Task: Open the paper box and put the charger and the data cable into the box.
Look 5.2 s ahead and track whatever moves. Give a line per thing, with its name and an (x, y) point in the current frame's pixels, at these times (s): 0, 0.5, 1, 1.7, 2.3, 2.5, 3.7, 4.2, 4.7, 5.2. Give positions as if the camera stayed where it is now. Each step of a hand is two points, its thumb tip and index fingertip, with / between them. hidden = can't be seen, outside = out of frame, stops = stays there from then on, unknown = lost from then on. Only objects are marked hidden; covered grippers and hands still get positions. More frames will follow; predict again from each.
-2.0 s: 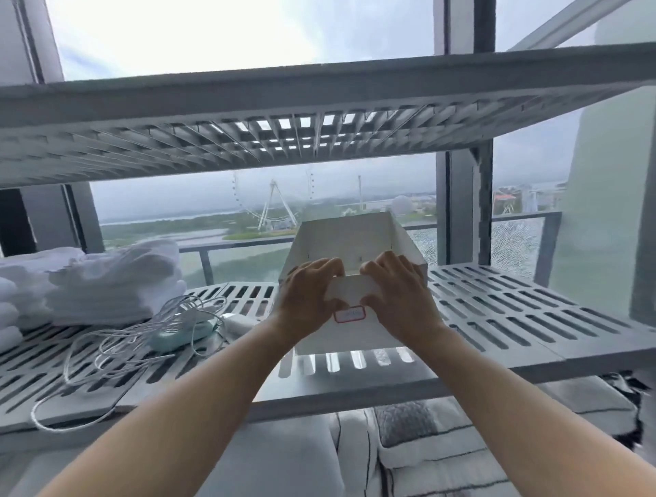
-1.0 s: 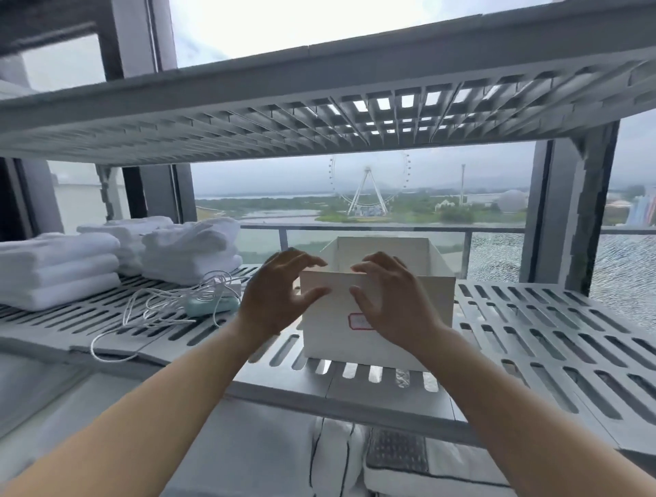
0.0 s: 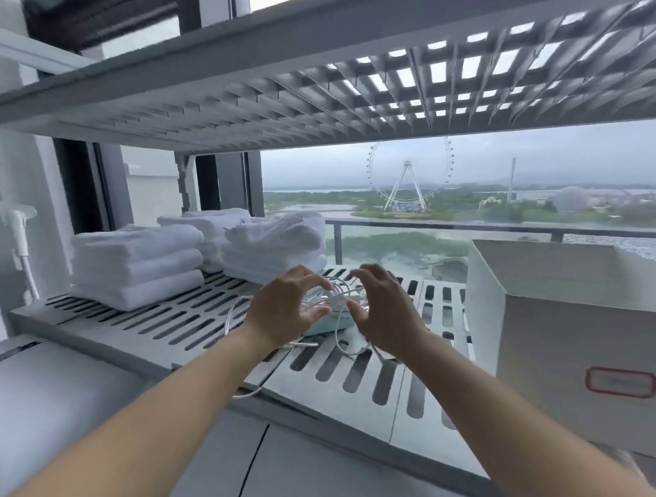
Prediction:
tangled white cable with plug: (326, 307) (326, 307) (257, 320) (255, 324) (260, 320) (263, 313) (262, 315) (272, 314) stops
small white charger: (354, 338) (354, 338) (376, 324) (375, 331) (383, 322) (389, 314) (394, 315) (402, 317) (403, 320) (391, 318)
flat pale paper packet: (383, 354) (383, 354) (383, 354) (383, 354) (383, 354) (383, 354) (383, 354) (383, 354) (386, 338) (372, 317)
left hand: (330, 310)/(330, 289) (354, 322)/(354, 289) (340, 320)/(340, 291) (346, 317)/(336, 294) (346, 308)/(342, 281) (340, 296)/(339, 268) (350, 304)/(331, 263) (359, 316)/(366, 282) (393, 351)/(380, 334) (361, 315)/(366, 312)
right hand: (348, 300)/(350, 270) (356, 314)/(356, 288) (348, 326)/(359, 310) (364, 346)/(354, 310) (371, 334)/(358, 318) (377, 318)/(374, 302) (386, 317)/(385, 303) (392, 316)/(392, 309) (397, 319)/(394, 312) (387, 311)/(391, 316)

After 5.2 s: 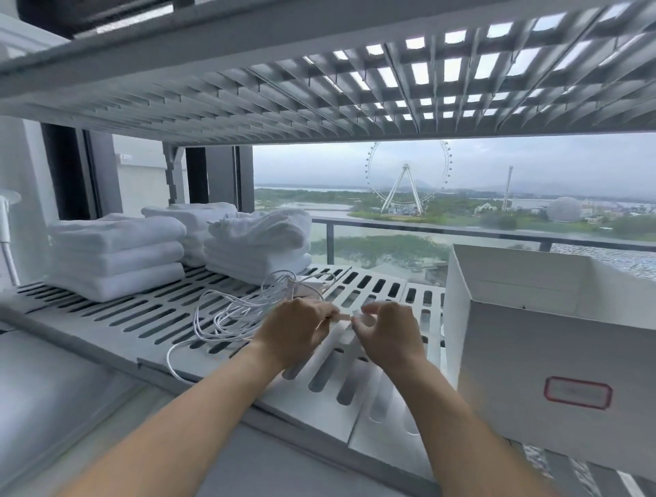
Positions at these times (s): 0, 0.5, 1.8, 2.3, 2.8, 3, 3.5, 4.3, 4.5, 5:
tangled white cable with plug: (241, 313) (241, 313) (241, 313) (241, 313) (241, 313) (241, 313) (241, 313) (237, 321) (239, 324) (223, 319)
small white charger: (365, 320) (380, 247) hidden hidden hidden hidden hidden hidden hidden hidden
flat pale paper packet: (343, 318) (368, 237) (532, 273) (520, 324) hidden hidden hidden hidden hidden hidden
left hand: (333, 316)/(339, 313) (354, 240)/(360, 230) (518, 274)/(525, 275) (527, 316)/(529, 302) (492, 264)/(486, 253) (432, 267)/(429, 251) (295, 279)/(301, 268) (283, 311)/(289, 264) (285, 320)/(298, 260) (260, 298)/(276, 265)
right hand: (360, 313)/(364, 317) (379, 239)/(376, 242) (545, 272)/(547, 275) (542, 324)/(549, 318) (526, 266)/(524, 257) (464, 249)/(464, 240) (302, 271)/(309, 261) (285, 296)/(287, 269) (285, 294)/(284, 265) (290, 268)/(292, 269)

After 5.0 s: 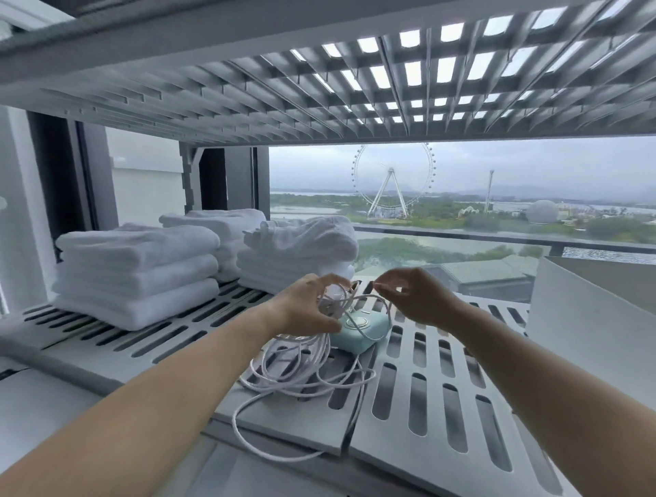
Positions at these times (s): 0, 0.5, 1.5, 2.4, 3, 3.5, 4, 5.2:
tangled white cable with plug: (305, 354) (301, 368) (306, 365) (322, 356) (489, 295) outside (599, 295) outside
mint green power bank: (361, 330) (350, 333) (387, 343) (400, 316) (622, 234) outside outside hidden
left hand: (339, 324)/(354, 284) (326, 337)/(334, 301) (311, 350)/(340, 301) (330, 306)/(359, 267) (488, 241)/(520, 186) outside (606, 249)/(617, 209) outside
right hand: (374, 288)/(372, 288) (334, 331)/(350, 307) (378, 313)/(374, 325) (399, 325)/(385, 308) (626, 238)/(605, 213) outside outside outside

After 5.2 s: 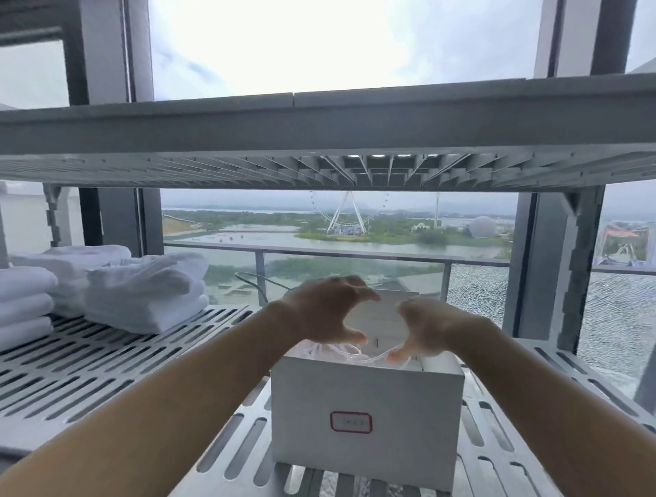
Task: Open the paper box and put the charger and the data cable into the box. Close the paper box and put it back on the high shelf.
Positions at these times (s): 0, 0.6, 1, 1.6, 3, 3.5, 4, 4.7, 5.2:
white paper box with red label: (366, 395) (366, 395) (366, 395) (366, 395) (366, 395) (366, 395) (363, 389) (367, 400) (353, 427)
tangled white cable with plug: (333, 351) (305, 339) (344, 336) (332, 349) (354, 350) (345, 343) hidden hidden (314, 386)
left hand: (370, 336)/(383, 289) (318, 335)/(326, 304) (324, 347)/(338, 299) (337, 310)/(339, 309) (351, 345)/(356, 343) (371, 369)/(367, 366) (355, 423)/(344, 358) (370, 439)/(356, 378) (359, 496)/(347, 403)
right hand: (382, 358)/(399, 326) (311, 356)/(312, 343) (381, 343)/(378, 341) (361, 359)/(346, 332) (366, 354)/(363, 346) (363, 338)/(377, 355) (354, 402)/(388, 380) (364, 428)/(389, 391) (357, 489)/(388, 440)

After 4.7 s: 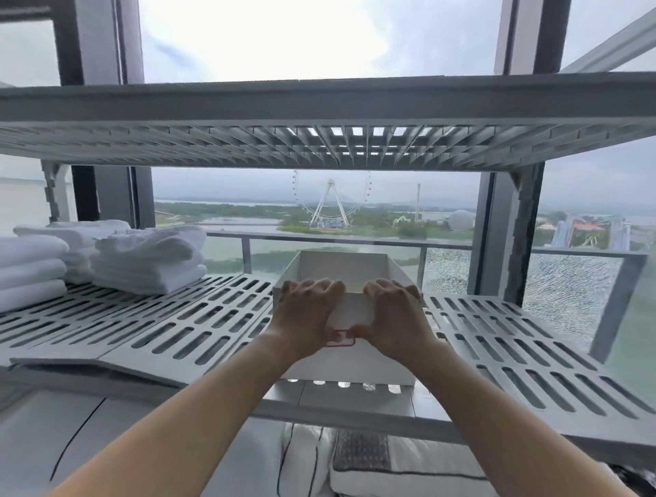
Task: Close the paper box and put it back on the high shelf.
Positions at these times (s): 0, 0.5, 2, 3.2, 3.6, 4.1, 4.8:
white paper box with red label: (348, 318) (338, 323) outside outside outside outside outside
tangled white cable with plug: hidden (313, 284) outside outside outside outside outside
left hand: (351, 334)/(340, 294) (343, 349)/(335, 296) outside outside outside outside outside
right hand: (347, 327)/(364, 302) (342, 348)/(362, 316) outside outside outside outside outside

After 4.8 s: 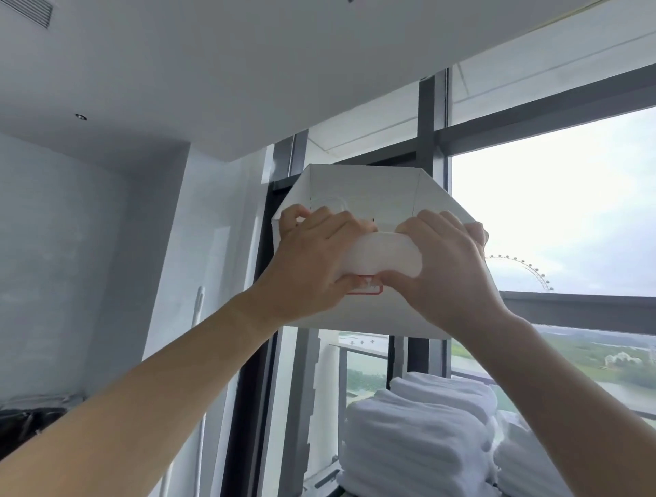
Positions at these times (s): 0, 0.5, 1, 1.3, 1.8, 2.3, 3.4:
white paper box with red label: (374, 251) (378, 266) (379, 265) (376, 252) (381, 240) (380, 242) (384, 255)
tangled white cable with plug: (330, 205) (354, 222) (350, 207) (348, 200) (345, 191) (354, 193) (362, 219)
left hand: (373, 275)/(370, 229) (380, 290)/(367, 241) (375, 269)/(364, 211) (365, 248)/(359, 204) (368, 245)/(366, 212) (368, 262)/(366, 230) (371, 283)/(373, 262)
right hand: (378, 276)/(397, 243) (387, 287)/(394, 251) (381, 263)/(378, 218) (387, 253)/(386, 209) (386, 258)/(388, 224) (384, 260)/(387, 238) (384, 271)/(387, 274)

